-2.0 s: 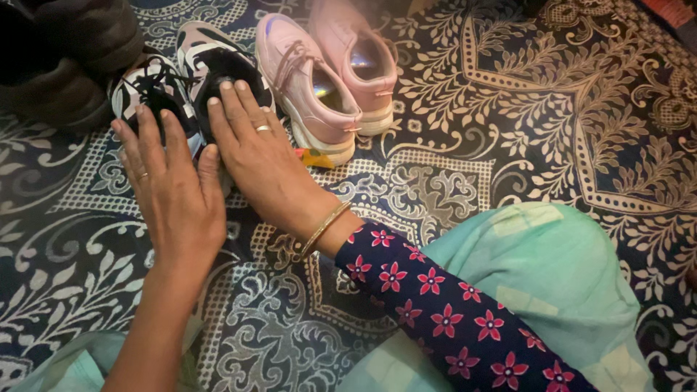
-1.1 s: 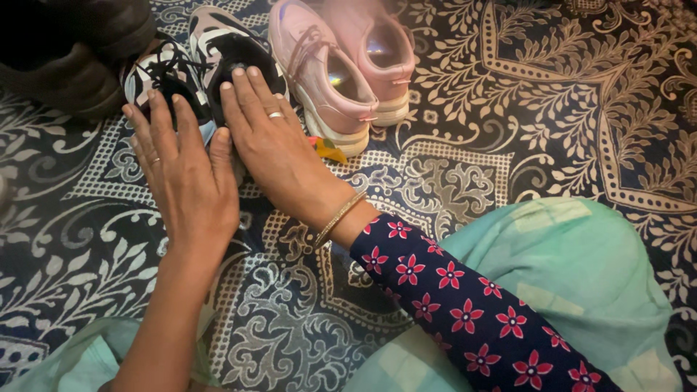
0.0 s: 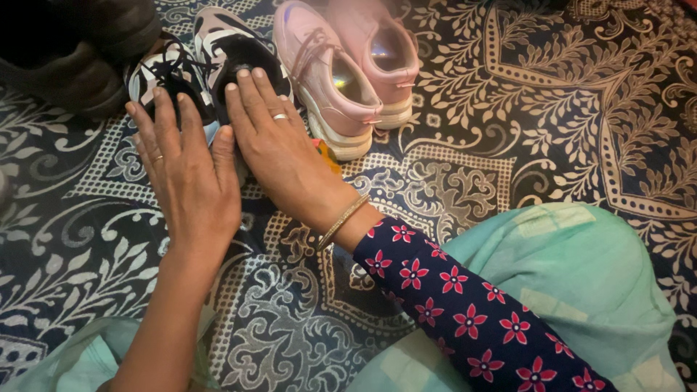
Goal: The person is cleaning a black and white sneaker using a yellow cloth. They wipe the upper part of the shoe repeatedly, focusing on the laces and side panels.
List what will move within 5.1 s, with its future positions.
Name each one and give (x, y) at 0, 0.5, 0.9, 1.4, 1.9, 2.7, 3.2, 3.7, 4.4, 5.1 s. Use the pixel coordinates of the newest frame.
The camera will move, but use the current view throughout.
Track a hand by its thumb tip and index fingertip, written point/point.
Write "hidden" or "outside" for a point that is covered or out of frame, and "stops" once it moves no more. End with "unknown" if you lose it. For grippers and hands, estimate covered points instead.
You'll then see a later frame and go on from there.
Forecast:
yellow cloth: (328, 158) (328, 158) (328, 158) (328, 158) (328, 158) (328, 158) (266, 128) (274, 130) (214, 122) (230, 132)
black and white sneaker: (171, 84) (171, 84) (171, 84) (171, 84) (171, 84) (171, 84) (159, 93) (111, 79) stops
left hand: (227, 129)/(184, 97) (227, 127)/(185, 95) (226, 127)/(186, 96) (225, 129)/(185, 97) (223, 126)/(182, 94) (211, 123)/(198, 103) (212, 135)/(198, 110) (245, 135)/(232, 104) (190, 147)/(185, 109) (203, 173)/(191, 131)
right hand: (250, 139)/(232, 83) (249, 137)/(233, 82) (248, 138)/(231, 81) (243, 139)/(229, 84) (247, 139)/(228, 85) (232, 127)/(209, 77) (280, 106)/(251, 74) (269, 105)/(256, 74) (201, 131)/(194, 108) (224, 168)/(214, 150)

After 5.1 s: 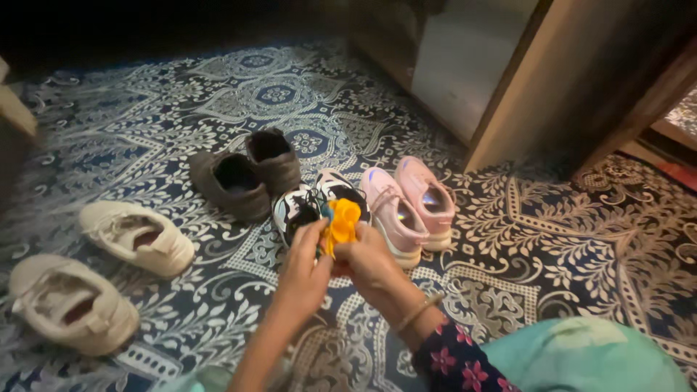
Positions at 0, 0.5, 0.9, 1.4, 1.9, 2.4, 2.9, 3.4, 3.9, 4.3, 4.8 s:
yellow cloth: (341, 223) (331, 207) (314, 200) (326, 229) (332, 236) (326, 246) (333, 241) (333, 243) (321, 253) (333, 270) (347, 291)
black and white sneaker: (297, 221) (297, 221) (279, 230) (294, 220) (291, 219) (284, 225) (287, 235) (297, 251) (293, 254) (303, 267) (301, 270)
left hand: (326, 252)/(324, 220) (315, 244)/(319, 217) (311, 244)/(314, 226) (320, 266)/(315, 245) (312, 264)/(306, 251) (303, 269)/(290, 251) (314, 257)/(301, 266) (291, 245)/(279, 225) (282, 241)/(281, 233) (286, 243)/(286, 230) (296, 256)/(291, 230)
right hand: (335, 250)/(331, 235) (333, 232)/(327, 231) (323, 223)/(323, 215) (349, 246)/(338, 222) (335, 251)/(350, 232) (342, 248)/(342, 233) (340, 251)/(341, 230) (348, 239)/(322, 227) (317, 243)/(313, 230) (309, 249)/(330, 236) (316, 263)/(317, 243)

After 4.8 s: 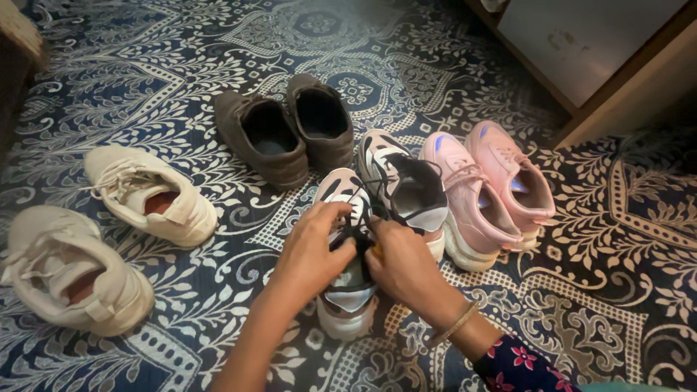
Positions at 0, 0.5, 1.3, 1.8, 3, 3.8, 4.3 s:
yellow cloth: (401, 281) (415, 305) (400, 298) (368, 246) (370, 247) (373, 249) (379, 246)
left hand: (352, 238)/(348, 210) (337, 205)/(334, 205) (332, 195)/(338, 202) (344, 204)/(342, 215) (344, 216)/(340, 189) (303, 195)/(297, 180) (345, 221)/(352, 198)
right hand: (370, 248)/(370, 226) (375, 219)/(374, 217) (383, 229)/(376, 227) (342, 234)/(348, 224) (357, 221)/(356, 223) (350, 235)/(357, 226) (364, 221)/(363, 217)

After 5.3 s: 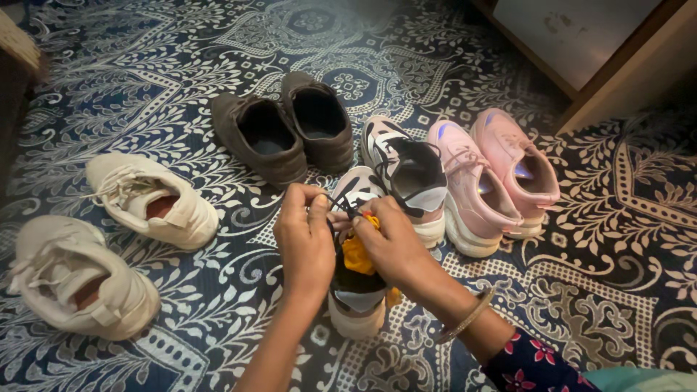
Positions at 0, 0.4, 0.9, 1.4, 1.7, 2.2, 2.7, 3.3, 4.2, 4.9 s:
yellow cloth: (360, 248) (365, 240) (382, 216) (393, 185) (360, 242) (376, 234) (380, 233) (434, 186) (409, 217) (379, 230)
left hand: (322, 196)/(325, 201) (324, 193)/(327, 194) (282, 190)/(292, 191) (310, 184)/(315, 180) (309, 181)/(313, 177) (334, 213)/(333, 193) (339, 203)/(332, 202) (350, 211)/(338, 187) (320, 198)/(307, 173) (342, 236)/(340, 208)
right hand: (358, 221)/(363, 217) (348, 225)/(358, 206) (404, 179)/(405, 182) (417, 165)/(420, 157) (365, 232)/(372, 175) (378, 208)/(378, 185) (384, 203)/(379, 184) (448, 151)/(439, 134) (417, 192)/(406, 168) (377, 236)/(372, 218)

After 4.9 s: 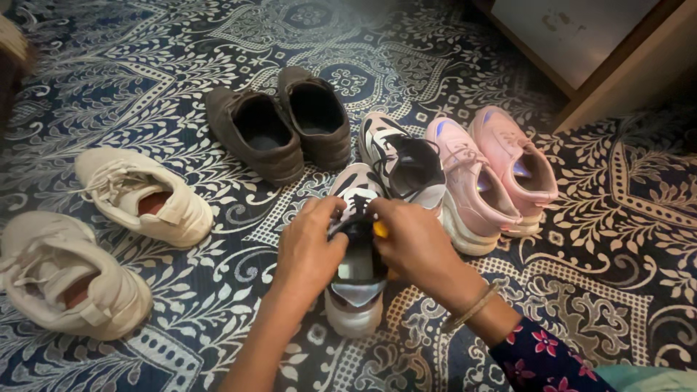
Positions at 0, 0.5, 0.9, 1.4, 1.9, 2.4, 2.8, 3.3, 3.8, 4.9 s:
yellow cloth: (380, 230) (399, 224) (386, 224) (385, 227) (383, 226) (411, 246) (388, 217) (411, 242) (404, 216) (402, 227)
black and white sneaker: (355, 250) (361, 249) (360, 246) (361, 245) (361, 248) (363, 245) (361, 245) (363, 244) (367, 238) (371, 244)
left hand: (342, 235)/(341, 207) (327, 232)/(333, 227) (344, 246)/(349, 227) (356, 231)/(360, 224) (360, 238)/(356, 210) (348, 235)/(350, 210) (341, 229)/(355, 206) (320, 220)/(315, 207) (347, 229)/(360, 218) (371, 227)/(371, 215)
right hand: (377, 235)/(373, 217) (397, 224)/(399, 207) (388, 225)/(389, 207) (390, 229)/(379, 215) (383, 227)/(381, 212) (385, 215)/(401, 212) (378, 228)/(386, 205) (412, 224)/(417, 201) (403, 221)/(413, 203) (394, 234)/(397, 207)

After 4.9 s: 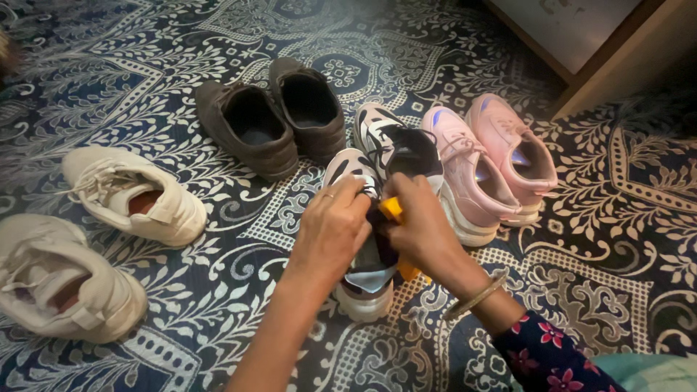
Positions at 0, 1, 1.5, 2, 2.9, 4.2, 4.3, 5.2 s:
yellow cloth: (395, 218) (372, 224) (361, 219) (384, 207) (373, 211) (359, 240) stops
black and white sneaker: (364, 236) (347, 241) stops
left hand: (364, 220)/(363, 207) (342, 197)/(342, 188) (337, 231)/(335, 190) (305, 222)/(305, 182) (340, 246)/(342, 209) (336, 219)/(349, 213) (336, 234)/(345, 229) (345, 269)/(346, 237)
right hand: (387, 226)/(390, 198) (360, 236)/(374, 199) (367, 219)/(361, 200) (390, 220)/(384, 193) (381, 220)/(373, 197) (368, 238)/(356, 227) (374, 242)/(364, 219) (368, 243)/(358, 222)

